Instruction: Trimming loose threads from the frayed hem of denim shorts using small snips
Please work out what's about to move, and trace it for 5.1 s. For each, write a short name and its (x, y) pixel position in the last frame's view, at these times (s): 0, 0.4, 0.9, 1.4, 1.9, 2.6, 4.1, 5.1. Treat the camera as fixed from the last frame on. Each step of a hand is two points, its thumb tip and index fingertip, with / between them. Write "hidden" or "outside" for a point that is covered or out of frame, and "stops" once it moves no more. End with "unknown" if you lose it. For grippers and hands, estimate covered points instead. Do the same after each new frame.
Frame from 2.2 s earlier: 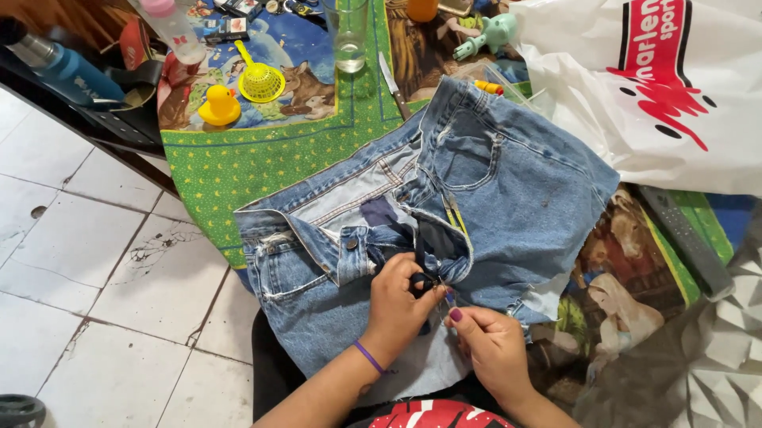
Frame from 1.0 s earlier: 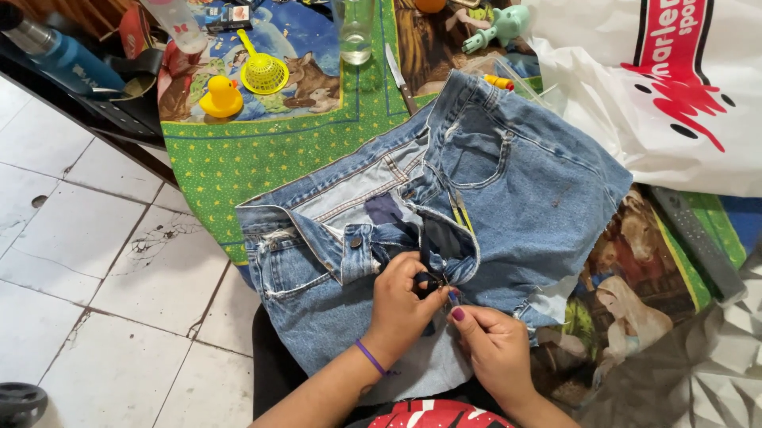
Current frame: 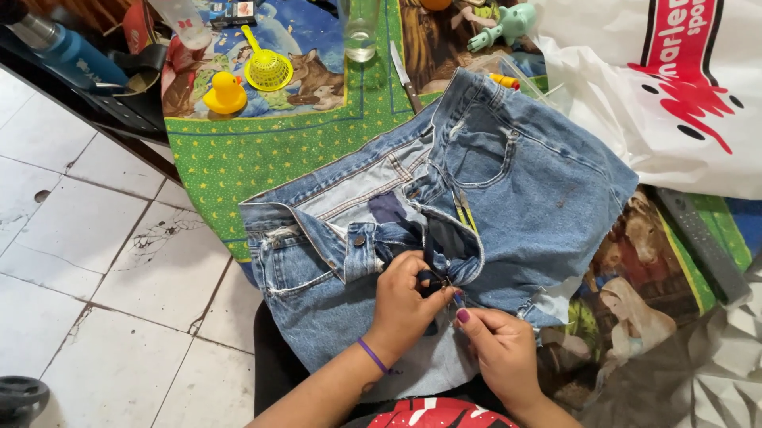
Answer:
left hand: (458, 288)/(426, 285) (459, 288)/(427, 284) (458, 288)/(426, 284) (459, 289)/(426, 284) (454, 290)/(428, 281) (439, 275)/(418, 290) (433, 269)/(420, 287) (431, 266)/(418, 284)
right hand: (461, 313)/(456, 330) (463, 314)/(456, 327) (462, 312)/(455, 330) (464, 315)/(457, 327) (463, 313)/(457, 334) (462, 313)/(450, 316) (450, 303)/(454, 320) (461, 300)/(457, 312)

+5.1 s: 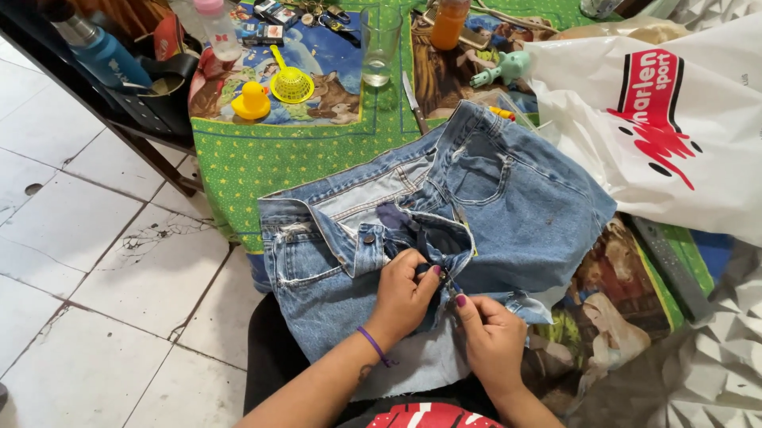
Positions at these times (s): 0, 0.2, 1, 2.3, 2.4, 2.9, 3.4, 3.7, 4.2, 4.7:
small blue seam ripper: (455, 289) (455, 288) (454, 289) (484, 262) (485, 262) (490, 260) (483, 281) (471, 290) (466, 290) (464, 290)
left hand: (435, 265)/(422, 282) (435, 267)/(422, 282) (439, 270)/(422, 284) (441, 266)/(431, 290) (439, 267)/(431, 290) (437, 266)/(432, 288) (457, 287)/(423, 288) stops
right hand: (461, 298)/(456, 311) (460, 298)/(457, 309) (460, 296)/(450, 305) (465, 254)/(466, 273) (468, 256)/(468, 274) (469, 252)/(466, 260) (495, 264)/(483, 280) (482, 292)/(472, 309) (476, 293)/(473, 320) (473, 291)/(464, 314)

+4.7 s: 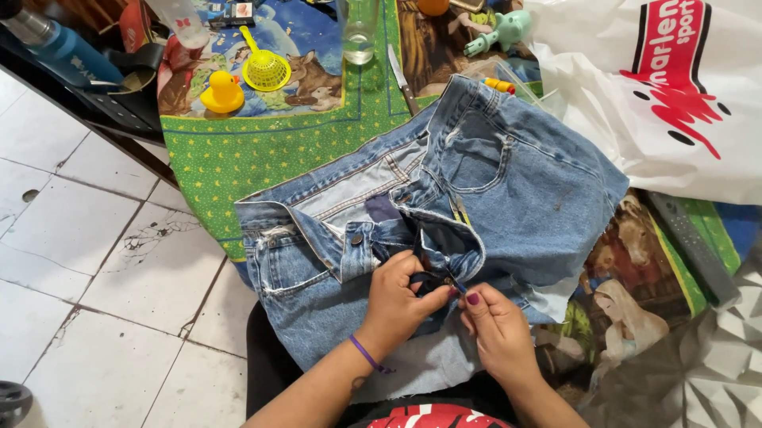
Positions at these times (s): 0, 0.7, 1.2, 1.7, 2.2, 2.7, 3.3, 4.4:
small blue seam ripper: (461, 289) (456, 287) (455, 282) (459, 282) (466, 291) (460, 290) (461, 291) (477, 255)
right hand: (470, 290)/(462, 314) (463, 280)/(455, 307) (465, 274)/(458, 303) (470, 271)/(464, 302) (476, 294)/(477, 324) (471, 291)/(471, 316) (471, 292)/(466, 314) (456, 255)/(477, 279)

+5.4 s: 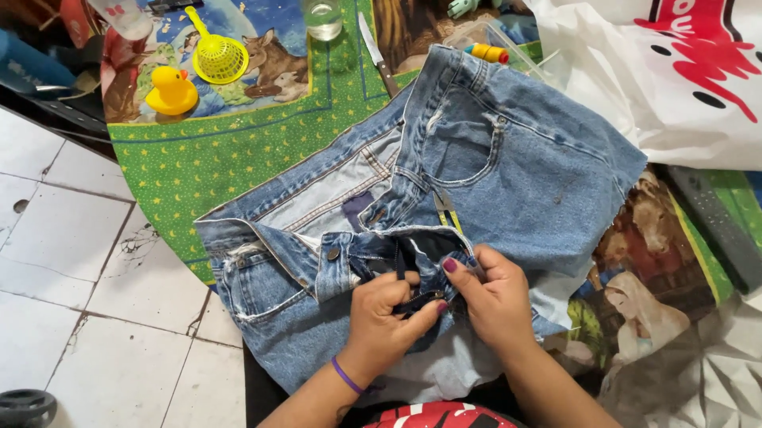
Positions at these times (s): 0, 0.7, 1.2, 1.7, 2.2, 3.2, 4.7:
small blue seam ripper: (475, 270) (461, 307) (456, 303) (459, 304) (450, 299) (453, 296) (485, 277)
left hand: (443, 302)/(395, 317) (441, 300)/(393, 316) (442, 302)/(393, 316) (440, 305)/(394, 311) (437, 302)/(405, 318) (423, 308)/(400, 328) (411, 287)/(403, 321)
right hand: (447, 263)/(474, 285) (474, 307)/(476, 326) (468, 303)/(466, 322) (472, 307)/(469, 326) (457, 301)/(464, 326) (463, 290)/(466, 323) (458, 270)/(459, 286)

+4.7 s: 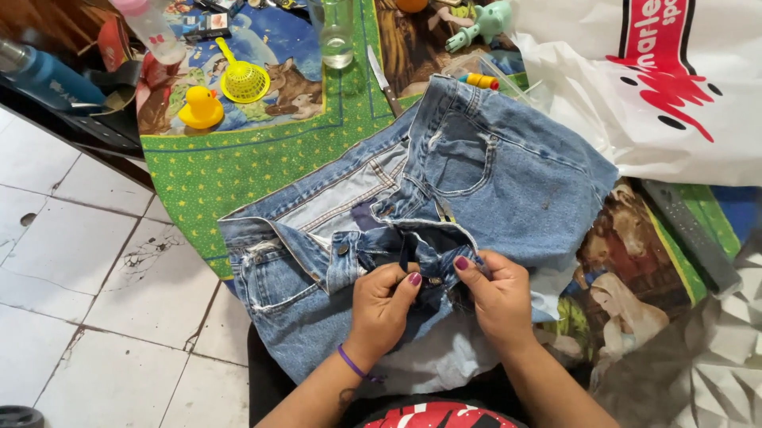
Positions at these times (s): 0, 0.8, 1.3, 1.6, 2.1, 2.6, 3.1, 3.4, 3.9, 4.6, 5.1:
small blue seam ripper: (481, 266) (485, 290) (469, 299) (476, 297) (501, 294) (477, 228) (469, 297) (491, 282) (498, 247) (459, 284) (452, 287)
left hand: (416, 272)/(408, 305) (400, 275)/(389, 258) (453, 333)/(432, 289) (422, 314)/(428, 284) (427, 305)/(433, 300) (421, 275)/(429, 273) (432, 274)/(431, 284) (429, 265)/(428, 284) (441, 278)/(407, 290) (427, 266)/(407, 286) (427, 266)/(413, 288)
right hand: (457, 260)/(458, 276) (462, 281)/(458, 296) (455, 302)/(448, 278) (464, 297)/(471, 313) (487, 292)/(480, 292) (456, 260)/(472, 244) (423, 311)/(468, 297) (454, 286)/(488, 301) (456, 275)/(489, 270) (464, 297)/(464, 302) (464, 287)/(455, 291)

